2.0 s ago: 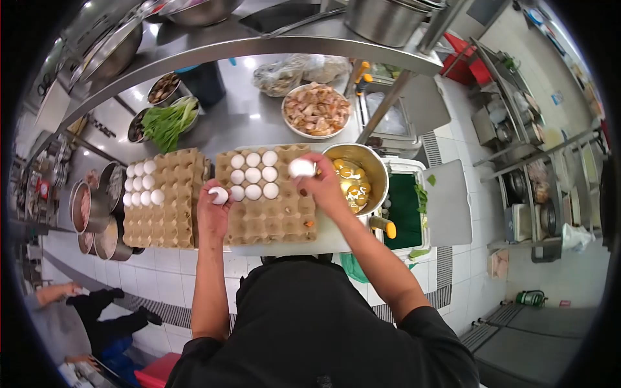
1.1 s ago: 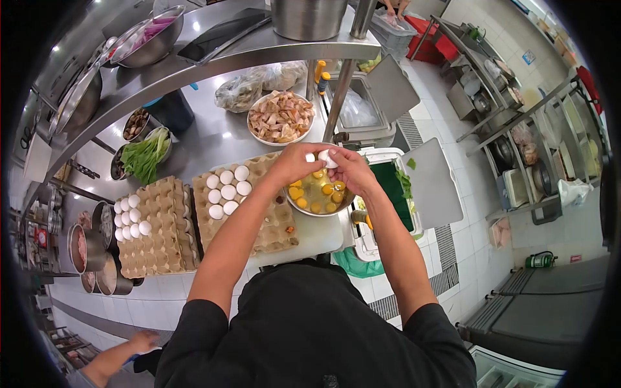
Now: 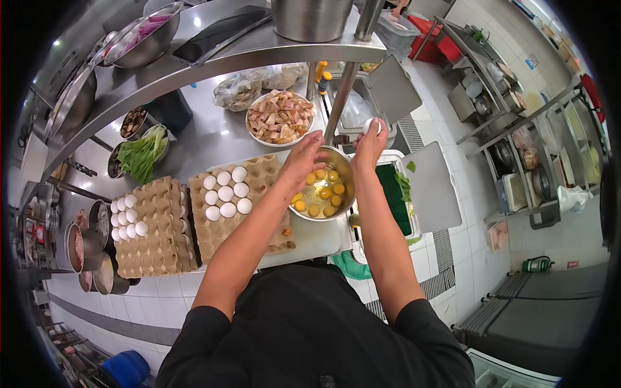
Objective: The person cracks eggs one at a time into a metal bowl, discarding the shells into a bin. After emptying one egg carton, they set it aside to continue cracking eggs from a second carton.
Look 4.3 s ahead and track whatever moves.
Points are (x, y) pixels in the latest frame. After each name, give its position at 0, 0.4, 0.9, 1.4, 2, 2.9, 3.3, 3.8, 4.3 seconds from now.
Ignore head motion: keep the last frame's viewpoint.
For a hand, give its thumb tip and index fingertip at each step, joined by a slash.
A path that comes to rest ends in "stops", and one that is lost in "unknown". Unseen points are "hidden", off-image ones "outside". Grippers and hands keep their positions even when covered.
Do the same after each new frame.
white egg: (373, 127) (329, 148) (363, 156) hidden hidden hidden hidden hidden hidden
white egg: (244, 206) (244, 206) (244, 206) (241, 207) (349, 126) (317, 164) (383, 159) hidden hidden
white egg: (213, 213) (213, 213) (213, 213) (210, 213) (232, 172) (301, 165) (336, 154) (345, 121) (315, 159)
left hand: (318, 137)/(320, 133) (326, 157)/(334, 137) (313, 168)/(320, 146) (216, 217)/(206, 209) (232, 169)/(232, 158) (311, 172)/(319, 154) (349, 144)/(346, 127) (324, 139)/(324, 129) (310, 165)/(317, 152)
right hand: (364, 118)/(366, 116) (336, 139)/(329, 137) (359, 157)/(361, 145) (246, 215)/(240, 202) (346, 123)/(351, 113) (320, 170)/(318, 161) (377, 156)/(390, 139) (348, 112)/(346, 110) (320, 160)/(318, 157)

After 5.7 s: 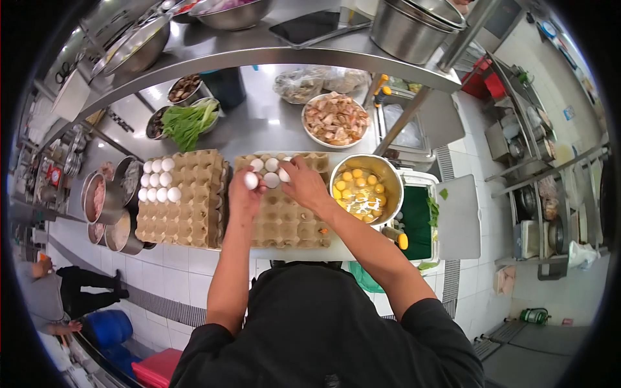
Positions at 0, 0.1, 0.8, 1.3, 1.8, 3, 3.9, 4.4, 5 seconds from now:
white egg: (284, 174) (309, 161) (391, 159) (388, 172) hidden hidden hidden hidden hidden
white egg: (251, 180) (252, 183) (380, 156) (377, 170) (415, 159) (426, 181) hidden hidden hidden
white egg: (287, 161) (287, 161) (287, 161) (287, 161) (287, 161) (287, 161) (331, 149) (406, 136) (378, 169)
white egg: (256, 165) (256, 165) (256, 165) (256, 165) (256, 165) (256, 165) (255, 148) (354, 144) (362, 167)
left hand: (246, 168)/(252, 166) (248, 168)/(251, 164) (390, 168)/(398, 152) (377, 178)/(389, 161) (401, 150)/(402, 146) (337, 157)/(339, 139) (251, 135)/(258, 136) (371, 145)/(373, 140) (369, 174)/(379, 161)
right hand: (287, 185)/(284, 168) (305, 169)/(308, 151) (400, 154)/(393, 149) (385, 173)/(385, 162) (402, 160)/(411, 148) (425, 176)/(430, 168) (330, 158)/(331, 139) (409, 130)/(409, 125) (377, 173)/(374, 166)

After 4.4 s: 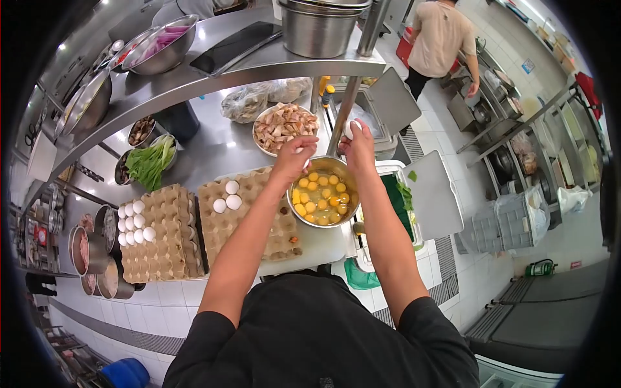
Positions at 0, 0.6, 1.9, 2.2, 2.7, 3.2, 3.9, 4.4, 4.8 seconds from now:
white egg: (352, 129) (329, 169) hidden hidden hidden hidden hidden hidden hidden
white egg: (300, 150) (314, 171) (334, 158) (334, 165) hidden hidden hidden hidden hidden
white egg: (234, 202) (234, 202) (234, 202) (234, 202) (234, 202) (233, 199) (351, 135) (328, 175) (388, 163)
white egg: (219, 206) (219, 206) (219, 206) (219, 206) (219, 204) (196, 205) (315, 147) (309, 178) (342, 160)
left hand: (315, 147)/(317, 142) (320, 176)/(327, 161) (331, 164)/(336, 149) (322, 172)/(329, 155) (224, 205)/(214, 200) (189, 197)/(195, 192) (325, 153)/(325, 133) (319, 183)/(329, 167) (361, 166)/(356, 145)
right hand: (352, 123)/(353, 118) (328, 173)/(325, 166) (339, 150)/(328, 152) (331, 165)/(329, 158) (275, 189)/(278, 176) (235, 206)/(232, 191) (357, 129)/(352, 124) (326, 179)/(321, 172) (384, 162)/(397, 148)

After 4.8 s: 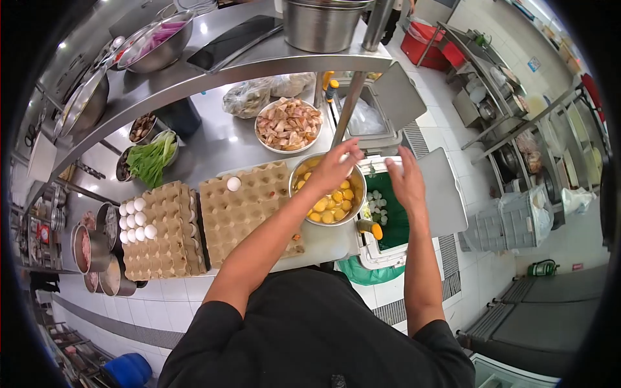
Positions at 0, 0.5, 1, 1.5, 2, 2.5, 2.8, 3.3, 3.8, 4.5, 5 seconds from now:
white egg: (345, 158) (352, 127) (329, 166) (340, 166) (367, 167) hidden hidden hidden hidden hidden hidden
white egg: (234, 183) (234, 183) (234, 183) (234, 183) (232, 182) (371, 126) (353, 132) (331, 168) (377, 179) hidden hidden
brown cardboard egg tray: (154, 233) (154, 233) (154, 233) (154, 233) (154, 233) (154, 233) (154, 233) (154, 233) (154, 233) (156, 230) (231, 213)
white egg: (150, 231) (150, 231) (150, 231) (150, 231) (150, 231) (150, 231) (150, 231) (150, 231) (150, 231) (147, 224) (219, 217)
white egg: (140, 204) (140, 204) (140, 204) (140, 204) (140, 204) (140, 204) (140, 204) (140, 204) (140, 204) (137, 193) (251, 187)
left hand: (365, 164)/(360, 142) (330, 143)/(327, 134) (325, 174)/(329, 159) (328, 179)/(337, 160) (234, 186)/(227, 176) (301, 154)/(303, 147) (328, 151)/(328, 136) (322, 176)/(331, 161) (199, 181)/(191, 164) (120, 225)/(121, 234) (213, 168)/(209, 157)
right hand: (389, 160)/(402, 145) (362, 119)/(360, 118) (332, 157)/(322, 160) (330, 169)/(329, 159) (361, 165)/(364, 155) (362, 126)/(370, 119) (359, 124)/(359, 120) (332, 169)/(326, 165) (388, 154)/(390, 145) (174, 232)/(184, 211) (237, 265)/(238, 262)

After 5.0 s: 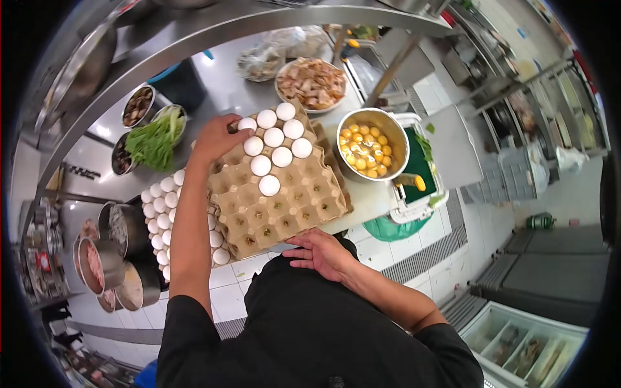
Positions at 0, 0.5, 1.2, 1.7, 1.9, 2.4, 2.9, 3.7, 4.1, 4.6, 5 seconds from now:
brown cardboard egg tray: (273, 181) (288, 185) (263, 186) (280, 186) (282, 186) (287, 182) stops
white egg: (270, 185) (288, 185) (267, 186) (287, 176) (289, 177) (294, 179) (400, 97) (388, 120) (437, 123) hidden hidden
white egg: (302, 147) (320, 153) (251, 136) (253, 152) (256, 151) (266, 149) (267, 117) (376, 120) (402, 108) (416, 87) (397, 110)
white egg: hidden hidden (244, 183) (270, 184) (272, 185) (279, 182) stops
white egg: hidden hidden (248, 159) (264, 167) (266, 167) (274, 165) stops
white egg: hidden hidden (210, 134) (223, 169) (225, 166) (229, 163) stops
left hand: (251, 132)/(239, 121) (277, 137)/(269, 125) (198, 193)/(199, 173) (239, 222)/(233, 200) (244, 214)/(234, 196) (256, 163)/(252, 143) (264, 111)/(267, 102) (384, 130)/(389, 114) (417, 111)/(409, 95) (385, 96)/(374, 92) (392, 116)/(395, 99)
right hand: (300, 236)/(296, 234) (339, 220)/(337, 229) (314, 190)/(318, 176) (339, 197)/(342, 179) (341, 200)/(345, 186) (301, 186)/(291, 170) (408, 88)/(403, 87) (392, 116)/(380, 115) (430, 120)/(429, 109) (413, 82)/(412, 81) (401, 101)/(390, 102)

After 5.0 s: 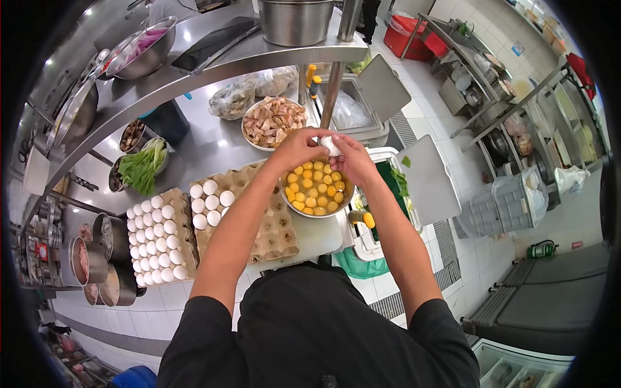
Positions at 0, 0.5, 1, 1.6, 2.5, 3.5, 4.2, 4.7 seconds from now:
white egg: (330, 145) (324, 157) (371, 190) hidden hidden hidden hidden hidden
white egg: (227, 213) (227, 213) (227, 213) (226, 216) (328, 141) (401, 179) hidden hidden
white egg: (227, 198) (227, 198) (227, 198) (213, 184) (311, 139) (363, 155) (328, 148) (331, 154)
left hand: (326, 152)/(332, 134) (313, 164)/(323, 149) (225, 186)/(225, 174) (207, 187)/(207, 175) (324, 147)/(329, 127) (365, 130)/(369, 132) (324, 153)/(331, 138) (319, 167)/(329, 144)
right hand: (335, 137)/(327, 138) (324, 160)/(325, 149) (363, 165)/(366, 156) (229, 225)/(223, 212) (337, 133)/(329, 132) (357, 159)/(364, 140) (332, 140)/(324, 141) (325, 155)/(326, 146)

